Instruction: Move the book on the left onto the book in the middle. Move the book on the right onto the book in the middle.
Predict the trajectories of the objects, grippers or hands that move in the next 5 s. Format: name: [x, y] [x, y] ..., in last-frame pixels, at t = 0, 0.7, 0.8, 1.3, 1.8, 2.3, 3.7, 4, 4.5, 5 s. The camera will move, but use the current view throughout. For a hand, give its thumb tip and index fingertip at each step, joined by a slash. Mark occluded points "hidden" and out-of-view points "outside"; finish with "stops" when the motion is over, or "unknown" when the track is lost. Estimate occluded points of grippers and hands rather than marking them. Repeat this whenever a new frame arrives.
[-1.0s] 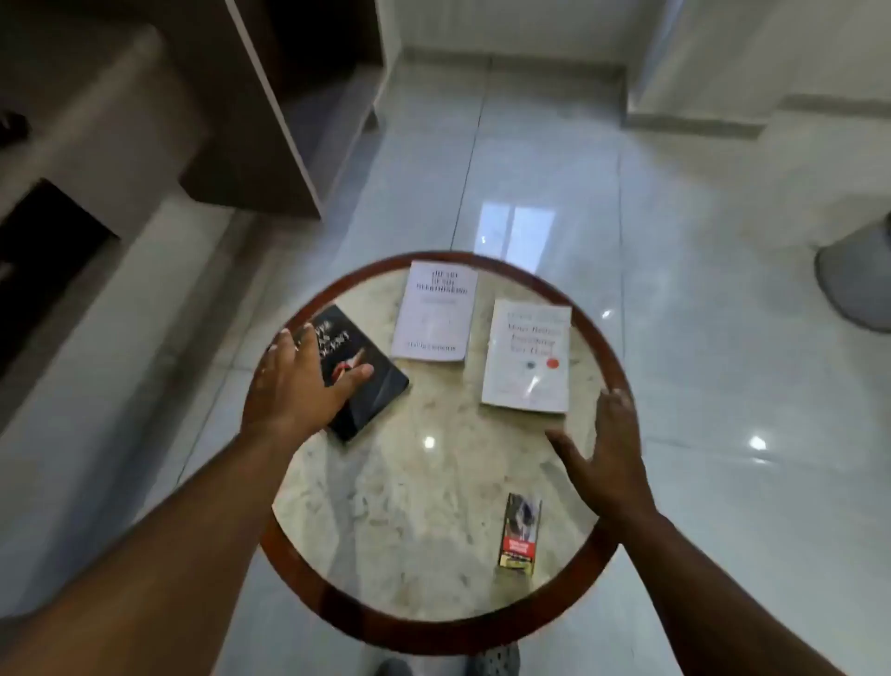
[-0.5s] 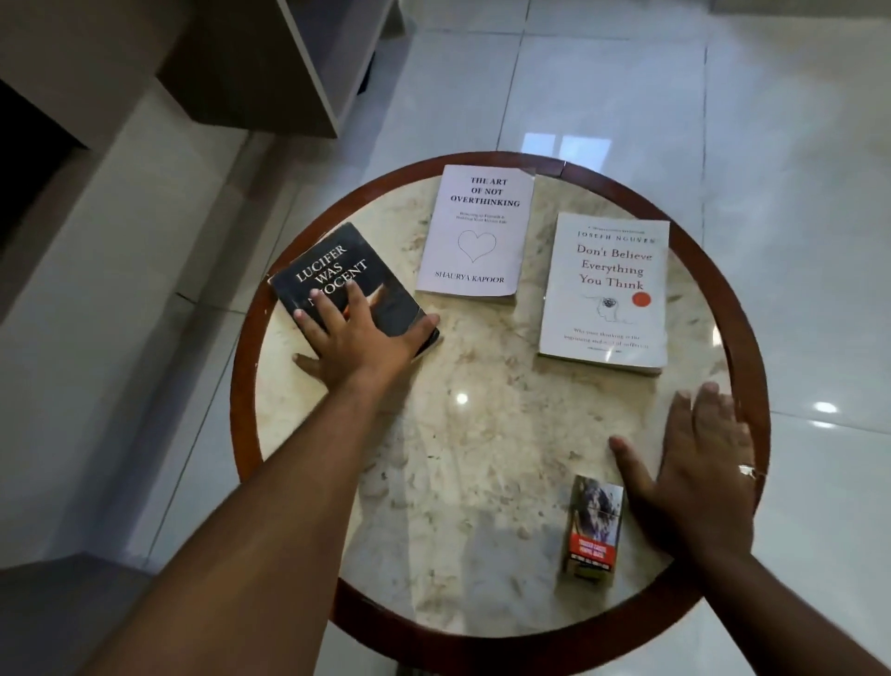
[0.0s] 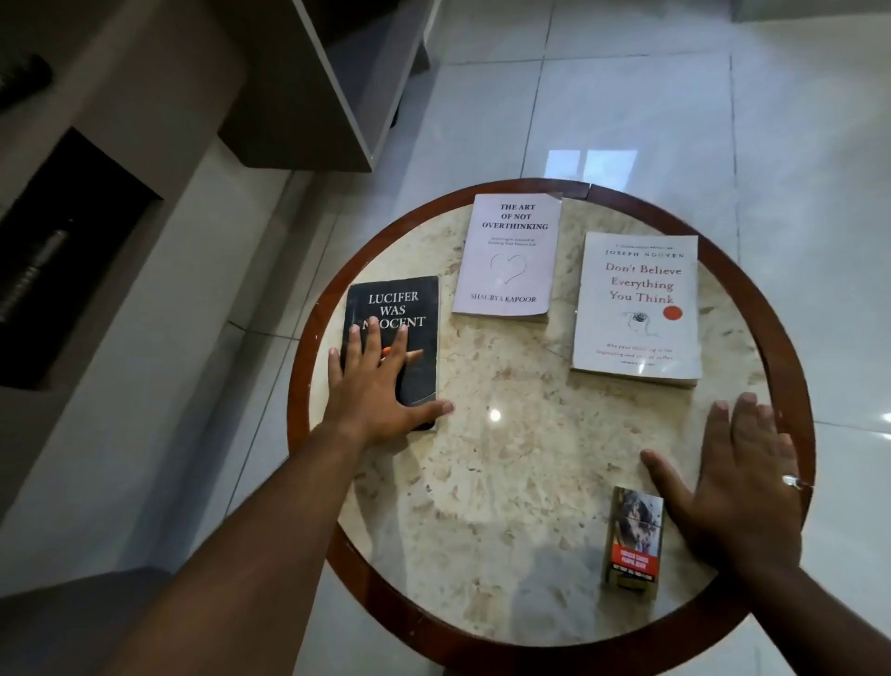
black book "Lucifer Was Innocent": [391, 348] [447, 312] stops
pale lavender book "The Art of Not Overthinking": [508, 255] [511, 259] [511, 258] [389, 349] [382, 366] [388, 354] [450, 331] [450, 331] [450, 331] hidden
white book "Don't Believe Everything You Think": [638, 305] [638, 305] [638, 305] [638, 305] [638, 305] [638, 305] [608, 310] [548, 302] [389, 331] [402, 333]
left hand: [450, 400]/[400, 319] [545, 296]/[465, 242] [546, 293]/[462, 233] [431, 363]/[334, 336] [444, 379]/[352, 336] [454, 358]/[360, 330] [666, 353]/[574, 268] [614, 335]/[503, 253] [451, 346]/[347, 282] [458, 348]/[361, 299]

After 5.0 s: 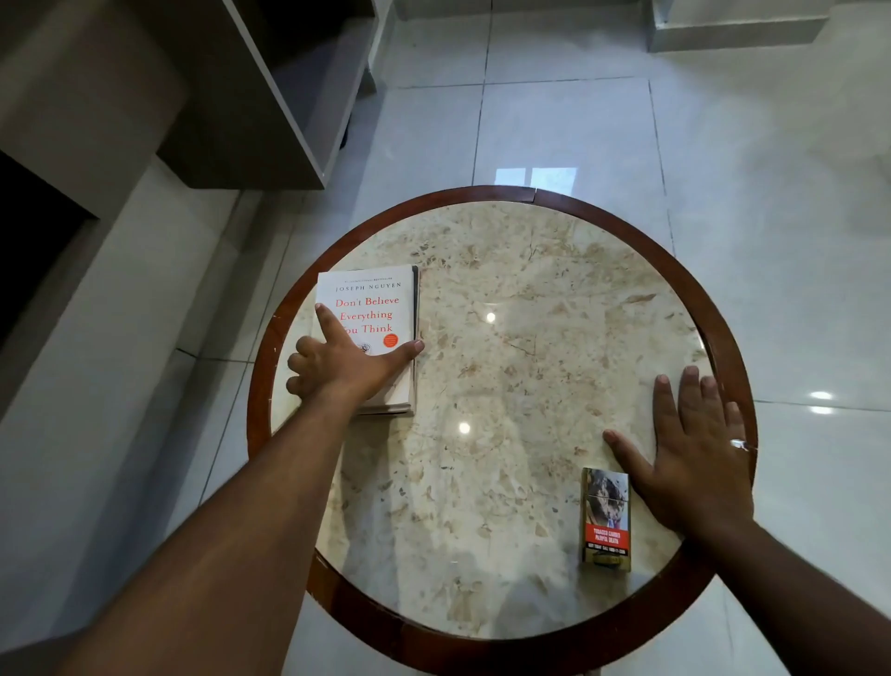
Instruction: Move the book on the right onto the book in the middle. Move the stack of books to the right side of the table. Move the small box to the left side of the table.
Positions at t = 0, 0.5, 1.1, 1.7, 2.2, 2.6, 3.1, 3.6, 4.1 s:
black book "Lucifer Was Innocent": [416, 314] [416, 314] [421, 292] [428, 262] [503, 251] [584, 240] [540, 313] stops
white book "Don't Believe Everything You Think": [365, 336] [363, 337] [381, 345] [436, 344] [570, 303] [601, 318] stops
small cigarette box with red label: [606, 517] [606, 517] [606, 517] [606, 517] [606, 517] [606, 517] [606, 517] [458, 450] [356, 376]
left hand: [422, 347]/[321, 306] [389, 321]/[315, 326] [373, 305]/[339, 339] [406, 318]/[375, 307] [519, 267]/[506, 295] [555, 287]/[544, 316] [643, 536]/[565, 432] [478, 496]/[442, 402] [375, 409]/[344, 334]
right hand: [617, 431]/[666, 375] [620, 421]/[664, 376] [396, 294]/[423, 319] [484, 325]/[491, 322] [611, 238]/[598, 262] [637, 279]/[643, 296] [670, 446]/[673, 420] [572, 522]/[614, 443] [514, 514]/[561, 434]

